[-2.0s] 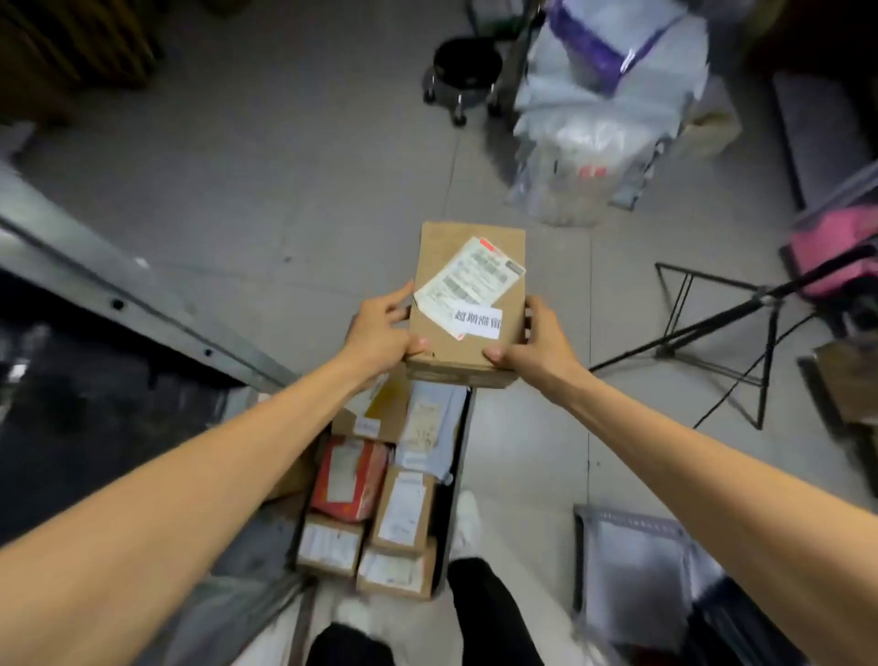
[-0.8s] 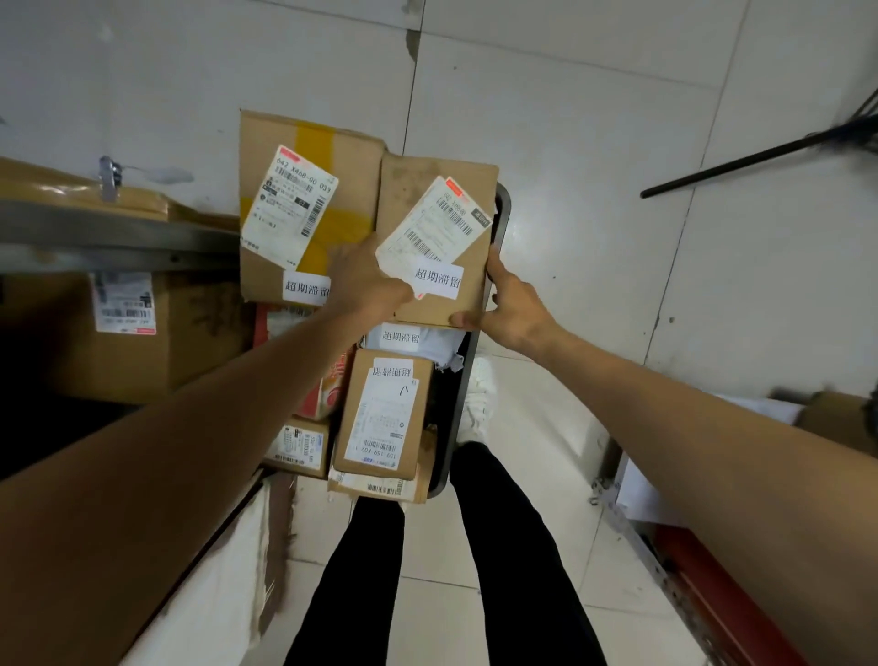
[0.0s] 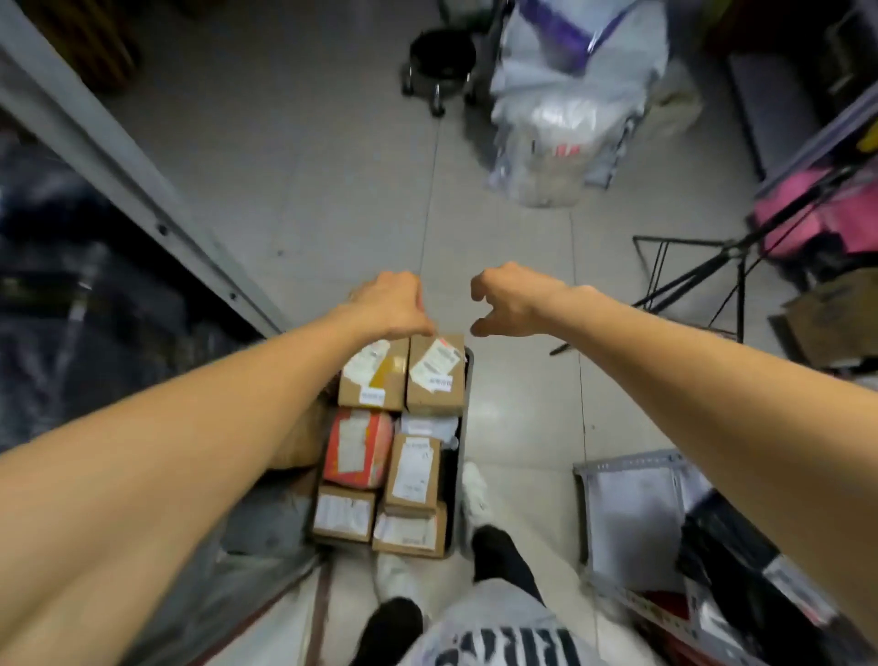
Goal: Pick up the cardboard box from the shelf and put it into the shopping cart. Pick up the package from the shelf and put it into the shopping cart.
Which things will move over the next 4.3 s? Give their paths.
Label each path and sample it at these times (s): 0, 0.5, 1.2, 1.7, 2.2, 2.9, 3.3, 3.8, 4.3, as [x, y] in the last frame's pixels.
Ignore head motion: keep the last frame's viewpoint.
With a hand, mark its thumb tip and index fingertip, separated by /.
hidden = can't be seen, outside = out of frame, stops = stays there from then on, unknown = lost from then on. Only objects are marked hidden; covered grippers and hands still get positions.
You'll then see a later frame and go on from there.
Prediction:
left hand: [432, 330]/[420, 317] [377, 320]/[324, 303] unknown
right hand: [469, 328]/[480, 299] [504, 343]/[493, 232] unknown

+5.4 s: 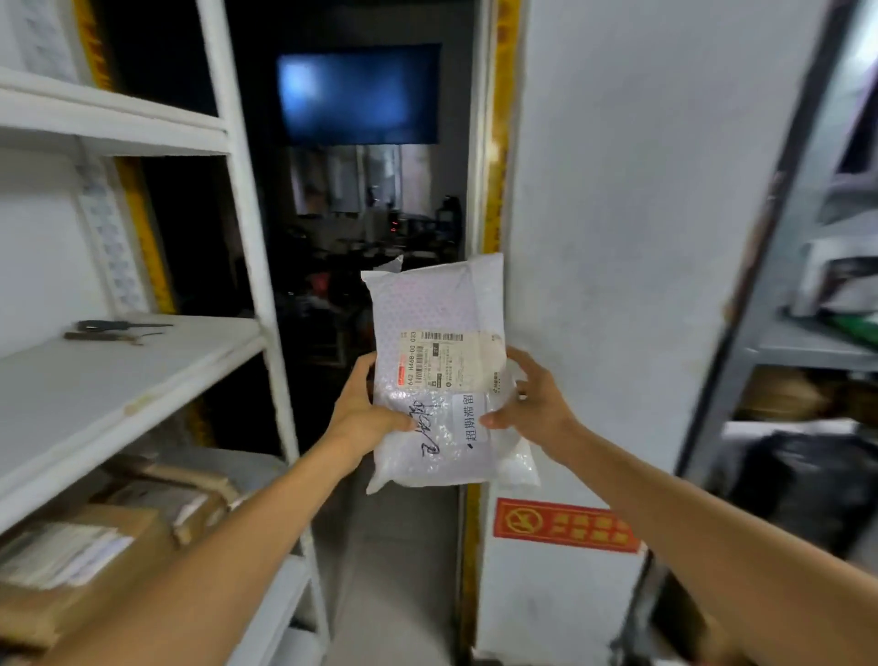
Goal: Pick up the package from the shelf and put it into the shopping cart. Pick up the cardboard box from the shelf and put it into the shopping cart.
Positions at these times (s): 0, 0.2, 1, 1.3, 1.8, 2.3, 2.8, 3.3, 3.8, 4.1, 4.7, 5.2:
white bubble mailer package: [442, 373] [586, 412] outside outside outside outside outside outside outside outside outside hidden
left hand: [419, 429]/[395, 357] [555, 463]/[533, 388] outside outside [868, 634]/[851, 608] outside outside outside outside outside [509, 426]/[487, 416] [159, 596]/[103, 580]
right hand: [480, 430]/[493, 354] [629, 488]/[645, 402] outside outside outside outside outside outside outside outside [526, 423]/[527, 392] [204, 562]/[198, 514]

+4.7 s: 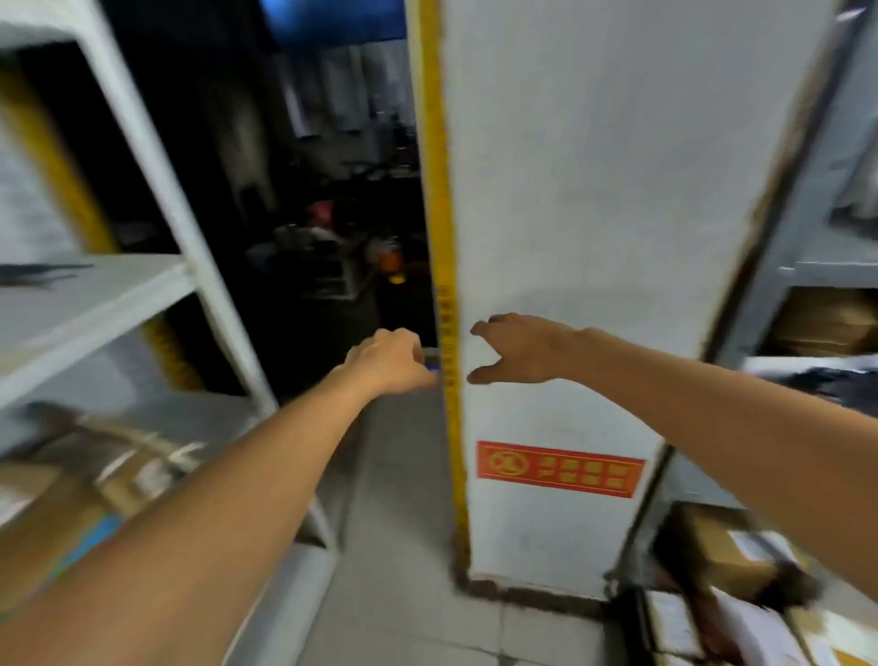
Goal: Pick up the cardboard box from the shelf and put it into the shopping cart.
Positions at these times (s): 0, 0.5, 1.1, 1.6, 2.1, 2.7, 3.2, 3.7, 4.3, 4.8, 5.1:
cardboard box with heart print and loose flap: hidden hidden hidden hidden hidden hidden hidden hidden outside [324, 400] [533, 367]
left hand: [446, 378]/[426, 364] outside unknown
right hand: [464, 374]/[477, 334] outside/[1, 502] unknown

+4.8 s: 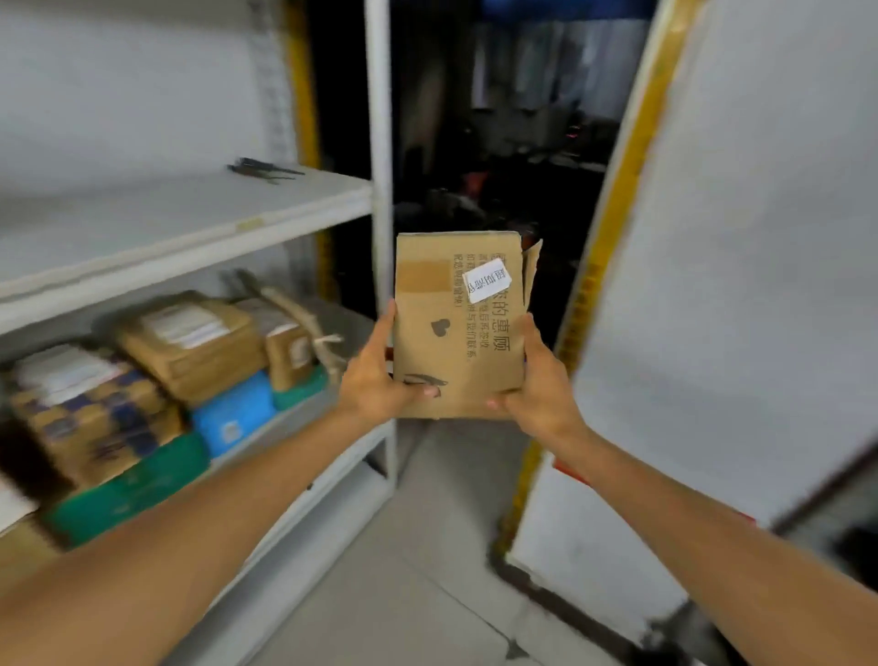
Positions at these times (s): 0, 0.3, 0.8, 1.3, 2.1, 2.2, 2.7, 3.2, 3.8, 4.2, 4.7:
cardboard box with heart print and loose flap: [460, 324] [671, 362] outside outside outside outside outside outside outside outside hidden
left hand: [442, 394]/[391, 300] [628, 421]/[605, 318] outside outside outside outside outside outside outside outside [614, 355]/[614, 330]
right hand: [480, 399]/[504, 318] [678, 448]/[738, 376] outside outside outside outside outside outside outside outside [638, 367]/[656, 340]

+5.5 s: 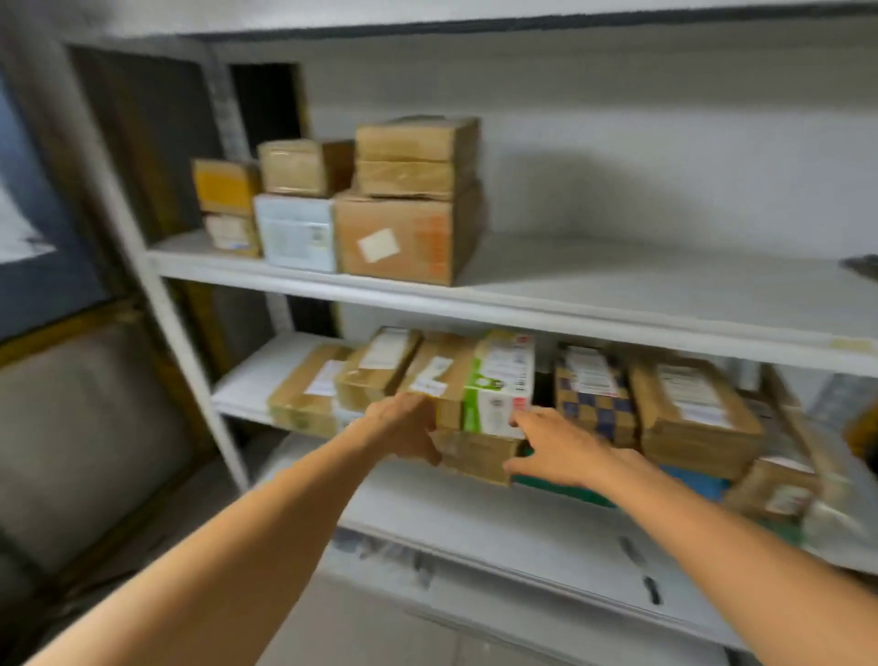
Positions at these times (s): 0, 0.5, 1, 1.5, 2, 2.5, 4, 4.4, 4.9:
flat cardboard box with green-printed tape: [314, 389] [314, 389] [314, 389] [314, 389] [319, 375] [307, 381] [274, 366] [405, 390] [832, 606]
left hand: [440, 459]/[437, 428] [297, 440]/[296, 413] [280, 411]/[281, 389] [274, 396]/[272, 379] [297, 392]/[285, 386] [278, 401]/[269, 391] [240, 375]/[231, 338] [365, 401]/[365, 352] [734, 567]/[762, 505]
right hand: [496, 462]/[507, 424] [336, 438]/[350, 407] [301, 419]/[317, 395] [300, 412]/[310, 392] [298, 417]/[329, 385] [291, 413]/[329, 392] [284, 404]/[322, 347] [409, 439]/[461, 381] outside

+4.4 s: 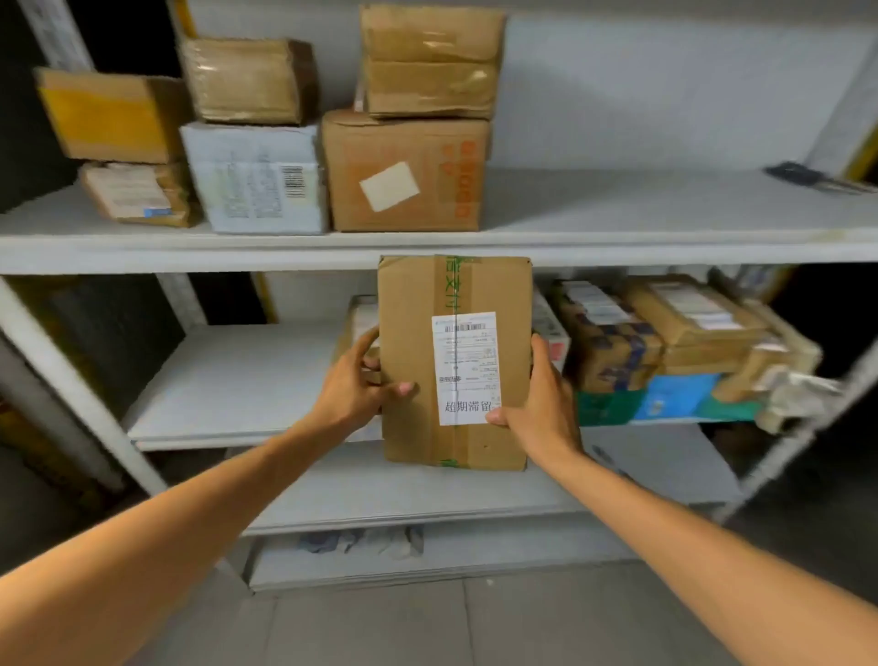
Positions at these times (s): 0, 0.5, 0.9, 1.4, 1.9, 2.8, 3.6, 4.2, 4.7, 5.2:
flat cardboard box with green-printed tape: [456, 361] outside outside hidden hidden hidden hidden hidden hidden hidden
left hand: [417, 385]/[387, 328] [852, 442]/[846, 384] outside unknown
right hand: [486, 415]/[527, 335] outside unknown

